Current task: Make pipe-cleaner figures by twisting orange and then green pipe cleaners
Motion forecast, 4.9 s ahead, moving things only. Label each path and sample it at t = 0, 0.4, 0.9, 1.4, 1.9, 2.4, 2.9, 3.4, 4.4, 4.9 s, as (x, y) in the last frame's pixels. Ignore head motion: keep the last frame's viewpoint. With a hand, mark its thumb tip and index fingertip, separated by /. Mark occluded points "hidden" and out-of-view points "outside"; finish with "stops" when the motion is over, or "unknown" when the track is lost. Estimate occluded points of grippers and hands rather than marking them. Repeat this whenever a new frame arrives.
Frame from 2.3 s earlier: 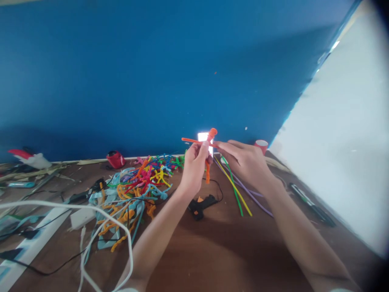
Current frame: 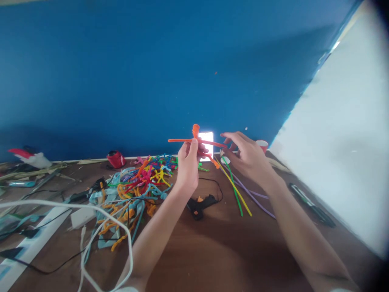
orange pipe-cleaner figure: (197, 142) (209, 144) (213, 145) (216, 147) (214, 147) (215, 147) (219, 147) (212, 145) (207, 145) (216, 146)
left hand: (198, 138)/(201, 143) (208, 142)/(212, 145) (215, 144)/(216, 144) (218, 147)/(210, 141) (215, 145)/(206, 140) (216, 146)/(205, 139) (222, 150)/(198, 133) (212, 144)/(195, 138) (209, 143)/(190, 140) (218, 147)/(195, 141)
right hand: (227, 149)/(220, 137) (220, 151)/(214, 142) (224, 148)/(216, 146) (222, 150)/(219, 147) (219, 151)/(218, 148) (221, 152)/(219, 152) (219, 149)/(220, 157) (219, 154)/(213, 148) (224, 151)/(216, 142) (219, 145)/(221, 156)

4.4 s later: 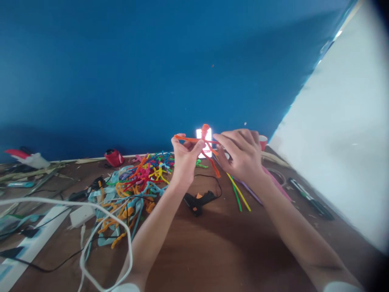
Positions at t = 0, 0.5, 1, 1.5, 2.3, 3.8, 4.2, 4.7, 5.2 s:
orange pipe-cleaner figure: (203, 141) (212, 142) (200, 138) (207, 141) (200, 139) (202, 139) (201, 139) (201, 139) (205, 141)
left hand: (205, 140)/(185, 137) (214, 143)/(190, 138) (204, 138)/(183, 135) (211, 142)/(189, 136) (201, 138)/(184, 135) (205, 139)/(187, 135) (205, 139)/(187, 134) (203, 138)/(186, 134) (209, 141)/(189, 133)
right hand: (220, 147)/(213, 138) (215, 141)/(217, 152) (220, 143)/(226, 131) (217, 141)/(215, 149) (231, 137)/(234, 133) (216, 144)/(213, 140) (217, 147)/(212, 143) (218, 149)/(212, 145) (221, 141)/(223, 150)

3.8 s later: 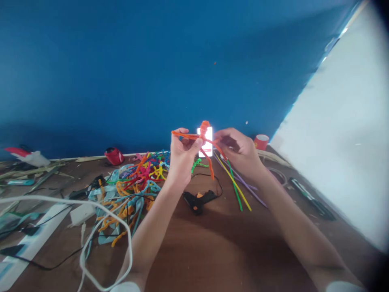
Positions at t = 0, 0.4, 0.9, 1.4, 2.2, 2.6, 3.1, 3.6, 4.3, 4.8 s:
orange pipe-cleaner figure: (202, 138) (202, 138) (202, 138) (206, 139) (206, 138) (208, 139) (214, 141) (213, 141) (215, 141) (221, 140)
left hand: (206, 137)/(188, 133) (206, 137)/(187, 132) (204, 136)/(187, 132) (210, 140)/(189, 131) (209, 138)/(194, 135) (210, 139)/(196, 137) (215, 141)/(205, 140) (216, 144)/(206, 140) (214, 143)/(197, 134) (211, 141)/(199, 128)
right hand: (217, 143)/(214, 139) (218, 145)/(213, 142) (219, 148)/(213, 144) (222, 140)/(224, 148) (224, 137)/(231, 117) (226, 136)/(220, 132) (216, 144)/(220, 141) (216, 140)/(217, 141) (215, 144)/(218, 140) (221, 140)/(223, 139)

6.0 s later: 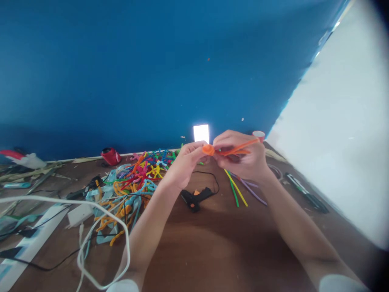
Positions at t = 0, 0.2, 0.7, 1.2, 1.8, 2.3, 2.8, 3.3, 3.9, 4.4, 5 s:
orange pipe-cleaner figure: (214, 150) (212, 157) (213, 141) (213, 142) (212, 140) (214, 140) (213, 142) (212, 144) (221, 145) (221, 149) (215, 152)
left hand: (213, 148)/(210, 158) (213, 149)/(214, 160) (213, 146)/(209, 145) (208, 145)/(205, 150) (210, 144)/(208, 145) (206, 146)/(202, 145) (209, 154)/(209, 157) (203, 141)/(200, 149) (200, 150)/(211, 149) (180, 145)/(193, 162) (190, 134)/(182, 155)
right hand: (215, 158)/(213, 154) (219, 159)/(212, 158) (213, 149)/(213, 142) (211, 151)/(212, 142) (213, 147)/(212, 139) (215, 142)/(215, 138) (213, 145)/(213, 143) (212, 147)/(215, 143) (217, 149)/(222, 146) (219, 151)/(225, 149) (212, 157)/(218, 154)

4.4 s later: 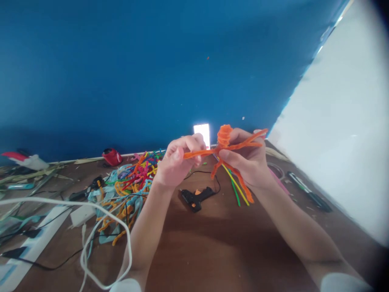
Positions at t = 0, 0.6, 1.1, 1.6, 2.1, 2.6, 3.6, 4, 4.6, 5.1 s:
orange pipe-cleaner figure: (221, 148) (216, 152) (220, 146) (222, 144) (223, 148) (223, 143) (221, 141) (216, 143) stops
left hand: (180, 145)/(193, 163) (190, 134)/(182, 155) (184, 126)/(189, 139) (197, 151)/(207, 148) (195, 147)/(199, 145) (190, 144)/(191, 154) (204, 147)/(209, 145) (202, 147)/(205, 151) (213, 146)/(209, 148) (207, 141)/(206, 148)
right hand: (219, 151)/(225, 149) (212, 157)/(218, 154) (217, 147)/(223, 148) (221, 140)/(228, 146) (220, 141)/(227, 150) (221, 145)/(223, 145) (218, 143)/(220, 142) (213, 147)/(215, 146) (218, 147)/(217, 142) (214, 144)/(215, 139)

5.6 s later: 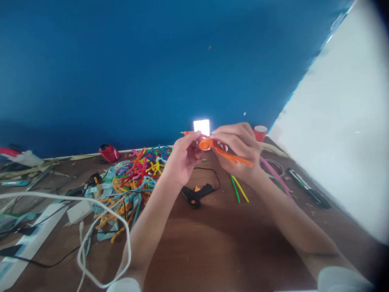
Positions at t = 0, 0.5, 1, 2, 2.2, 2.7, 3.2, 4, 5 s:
orange pipe-cleaner figure: (210, 144) (213, 135) (197, 140) (184, 139) (183, 137) (171, 133) (171, 133) (174, 134) (187, 140)
left hand: (202, 131)/(199, 143) (221, 143)/(219, 143) (211, 134)/(208, 138) (196, 130)/(195, 134) (194, 133)/(193, 134) (184, 128)/(188, 125) (184, 128)/(189, 125) (186, 128)/(191, 128) (199, 146)/(198, 132)
right hand: (213, 145)/(210, 144) (211, 141)/(217, 143) (221, 132)/(221, 135) (210, 131)/(207, 121) (205, 131)/(205, 120) (211, 133)/(206, 127) (210, 135)/(205, 131) (206, 135)/(204, 122) (207, 138)/(203, 139)

